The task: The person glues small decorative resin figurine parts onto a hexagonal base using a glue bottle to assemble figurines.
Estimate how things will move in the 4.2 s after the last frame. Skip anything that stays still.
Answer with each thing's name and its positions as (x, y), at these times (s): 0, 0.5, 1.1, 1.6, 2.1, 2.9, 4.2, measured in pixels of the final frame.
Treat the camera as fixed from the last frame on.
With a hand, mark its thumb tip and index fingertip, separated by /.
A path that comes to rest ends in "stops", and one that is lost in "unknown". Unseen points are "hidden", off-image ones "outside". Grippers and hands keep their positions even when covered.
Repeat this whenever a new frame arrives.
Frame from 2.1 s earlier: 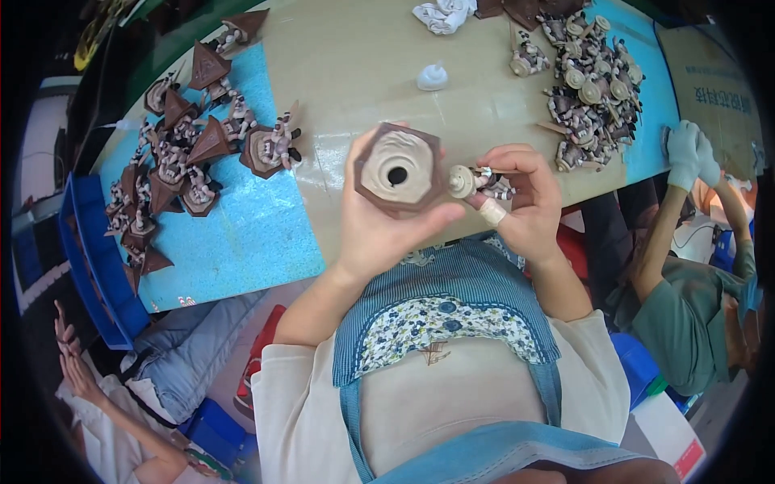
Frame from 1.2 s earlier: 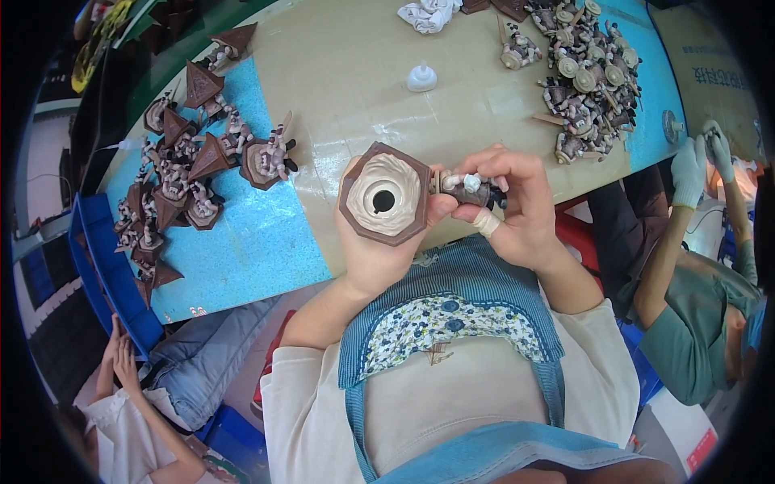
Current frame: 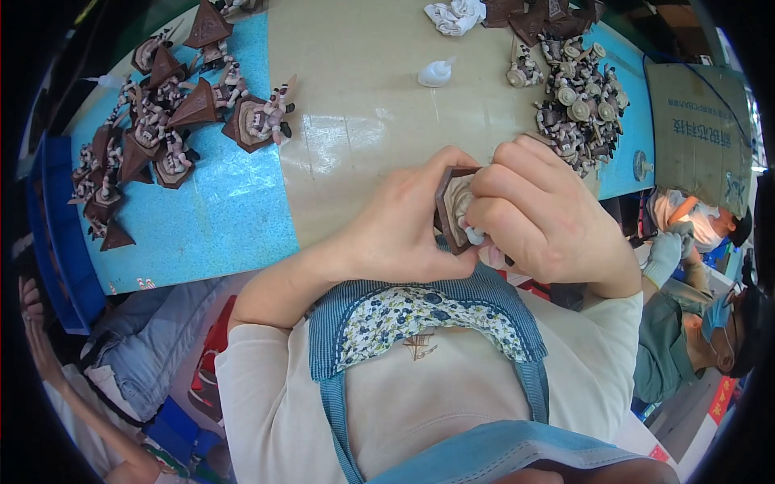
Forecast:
brown hexagonal base: (458, 209) (448, 201) (222, 117) hidden hidden hidden hidden
small resin figurine: (487, 236) (477, 185) (240, 114) hidden hidden hidden hidden
white glue bottle: (435, 75) (435, 75) (435, 75) (470, 81) (540, 100) (533, 199) (446, 52)
brown hexagonal base: hidden hidden hidden outside (415, 95) (431, 184) (345, 114)
left hand: (473, 250)/(476, 173) (475, 270)/(482, 184) (243, 151)/(195, 82) outside (394, 69)/(399, 75) (460, 239)/(440, 145) (364, 158)/(329, 63)
right hand: (493, 246)/(483, 216) (484, 216)/(470, 169) (477, 104)/(486, 51) (455, 95)/(458, 59) (534, 113)/(529, 81) (524, 214)/(535, 182) (447, 74)/(446, 38)

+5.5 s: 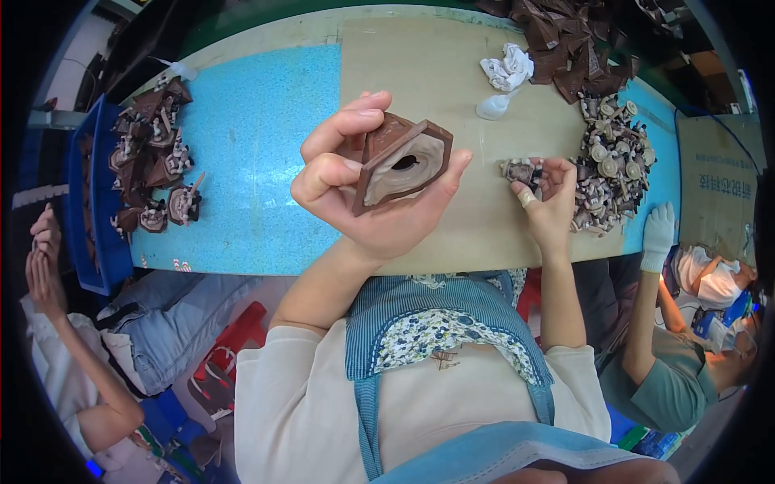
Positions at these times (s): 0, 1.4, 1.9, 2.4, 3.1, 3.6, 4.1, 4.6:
brown hexagonal base: (401, 163) (452, 207) (484, 222) (487, 233) (488, 240) (483, 225) (480, 233) (246, 146)
small resin figurine: (523, 173) (518, 220) (533, 227) (506, 248) (512, 237) (510, 215) (503, 222) (269, 134)
left hand: (469, 160)/(358, 163) (493, 234)/(468, 190) (496, 268)/(494, 192) (502, 268)/(502, 200) (473, 289)/(505, 234) (506, 261)/(497, 197) (478, 270)/(498, 200) (250, 156)/(227, 118)
right hand: (517, 181)/(535, 163) (495, 240)/(506, 207) (512, 244)/(525, 222) (506, 253)/(510, 236) (532, 234)/(497, 223) (503, 211)/(503, 200) (510, 239)/(480, 212) (521, 154)/(536, 116)

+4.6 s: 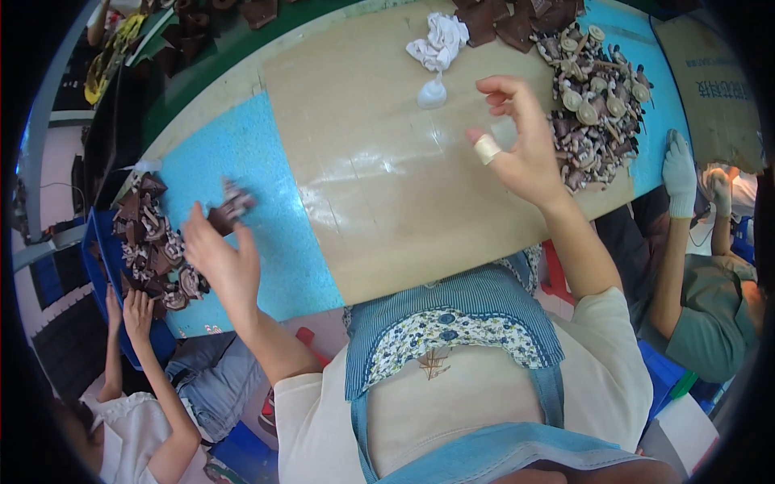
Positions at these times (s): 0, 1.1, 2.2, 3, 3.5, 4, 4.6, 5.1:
white glue bottle: (432, 93) (515, 169) (502, 246) (432, 87) stops
brown hexagonal base: (222, 219) (186, 231) stops
small resin figurine: (237, 200) (182, 216) stops
brown hexagonal base: hidden (406, 184) (430, 231) (329, 186) (377, 205) (395, 216) (503, 229) (488, 232)
pile of resin figurines: (596, 104) (596, 104) (596, 104) (596, 104) (596, 104) (583, 106) (514, 110) (500, 104)
left hand: (229, 225)/(195, 203) (444, 227)/(410, 146) (460, 275)/(436, 195) (372, 218)/(297, 145) (415, 225)/(335, 179) (430, 242)/(365, 187) (510, 266)/(505, 203) (495, 270)/(490, 205)
right hand: (478, 136)/(481, 87) (510, 189)/(512, 149) (512, 254)/(507, 229) (455, 102)/(450, 65) (603, 157)/(618, 137) (632, 56)/(606, 43) (548, 33)/(535, 24) (561, 31)/(561, 26)

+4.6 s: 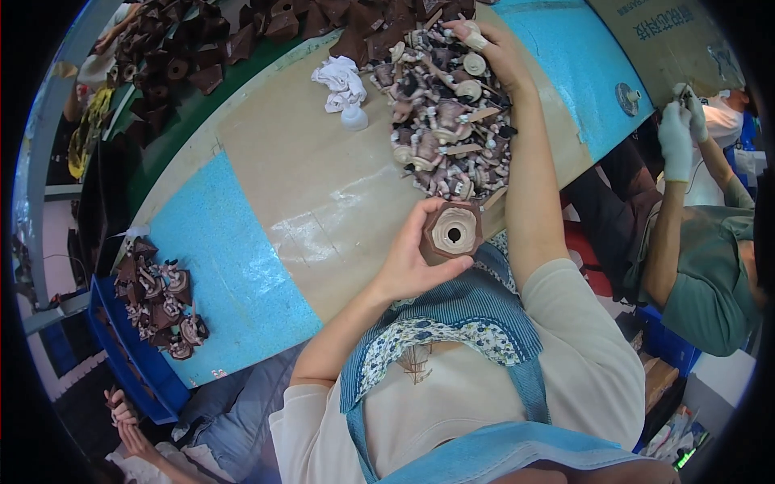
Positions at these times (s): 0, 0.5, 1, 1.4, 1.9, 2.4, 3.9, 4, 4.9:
brown hexagonal base: (453, 230) (436, 235) (368, 240) (321, 251) (311, 229) (358, 260) (421, 268) (421, 268) (184, 278)
small resin figurine: hidden hidden (451, 207) (446, 218) (423, 223) (417, 237) (430, 287) (429, 286) (180, 265)
pile of resin figurines: (448, 115) (432, 114) (419, 114) stops
left hand: (468, 263)/(449, 205) (453, 271)/(432, 211) (396, 266)/(336, 232) (361, 240)/(273, 282) (344, 266)/(280, 222) (406, 274)/(343, 234) (442, 298)/(415, 237) (444, 301)/(419, 240) (222, 243)/(192, 225)
right hand: (458, 32)/(446, 28) (464, 26)/(468, 21) (452, 214)/(464, 186) (435, 226)/(466, 188) (424, 219)/(432, 175) (404, 264)/(407, 217) (425, 290)/(408, 276) (423, 290)/(406, 275) (379, 168)/(367, 154)

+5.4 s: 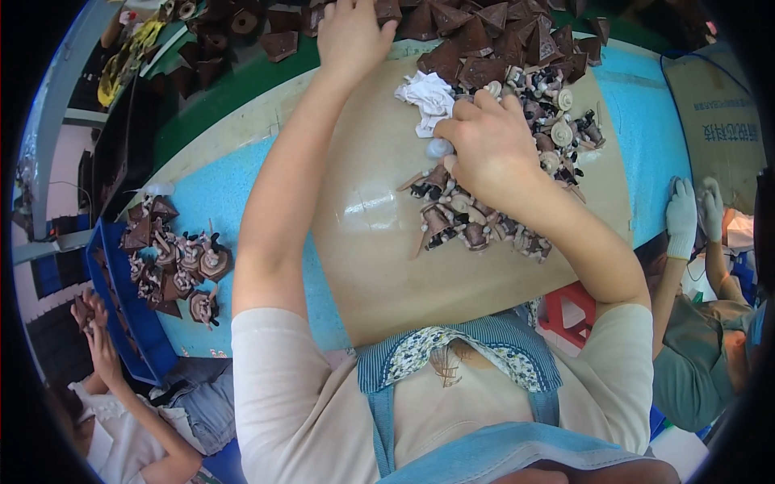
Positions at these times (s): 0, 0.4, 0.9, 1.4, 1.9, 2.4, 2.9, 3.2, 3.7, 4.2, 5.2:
white glue bottle: (440, 148) (444, 129) (502, 246) (496, 346) (491, 351) (497, 222) (384, 128) (373, 139) stops
brown hexagonal base: hidden (363, 41) (411, 277) (433, 309) (434, 310) (388, 289) (334, 255) (338, 276) (326, 301) (336, 267) (403, 295)
small resin figurine: hidden hidden hidden hidden hidden hidden hidden hidden (427, 177) (438, 249) (497, 279)
left hand: (393, 23)/(376, 0) (359, 30)/(359, 34) (401, 314)/(418, 238) (455, 360)/(448, 278) (455, 359)/(448, 279) (418, 334)/(394, 268) (360, 282)/(297, 243) (366, 277)/(295, 282) (375, 277)/(278, 331) (383, 310)/(325, 233) (449, 343)/(411, 268)
right hand: (456, 155)/(447, 137) (457, 145)/(455, 122) (510, 255)/(501, 204) (503, 339)/(505, 325) (500, 345)/(501, 329) (494, 232)/(494, 190) (394, 134)/(378, 117) (425, 169)/(442, 148) (427, 191)/(439, 165) (459, 270)/(448, 255) (481, 310)/(488, 277)

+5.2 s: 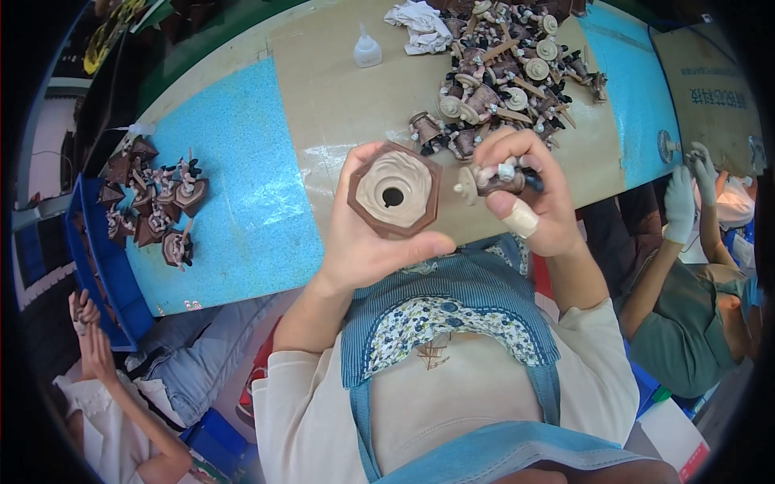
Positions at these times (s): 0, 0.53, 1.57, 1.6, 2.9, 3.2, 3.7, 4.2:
white glue bottle: (367, 50) (367, 50) (367, 50) (367, 50) (460, 90) (482, 125) (503, 196) (496, 216)
brown hexagonal base: (395, 191) (455, 212) (435, 216) (426, 213) (205, 151) stops
small resin figurine: (496, 180) (486, 231) (451, 205) (441, 202) (209, 124) stops
brown hexagonal base: hidden hidden hidden hidden (340, 89) (352, 158) (412, 199) (417, 208)
left hand: (450, 241)/(404, 157) (480, 250)/(469, 169) (441, 261)/(457, 173) (433, 257)/(448, 167) (340, 108)/(339, 62) (350, 185)/(337, 146) (449, 242)/(408, 158) (457, 253)/(417, 164)
right hand: (483, 204)/(488, 163) (486, 238)/(484, 206) (488, 191)/(448, 191) (482, 186)/(441, 187) (459, 98)/(442, 67) (471, 140)/(465, 95) (508, 211)/(504, 176) (507, 225)/(498, 197)

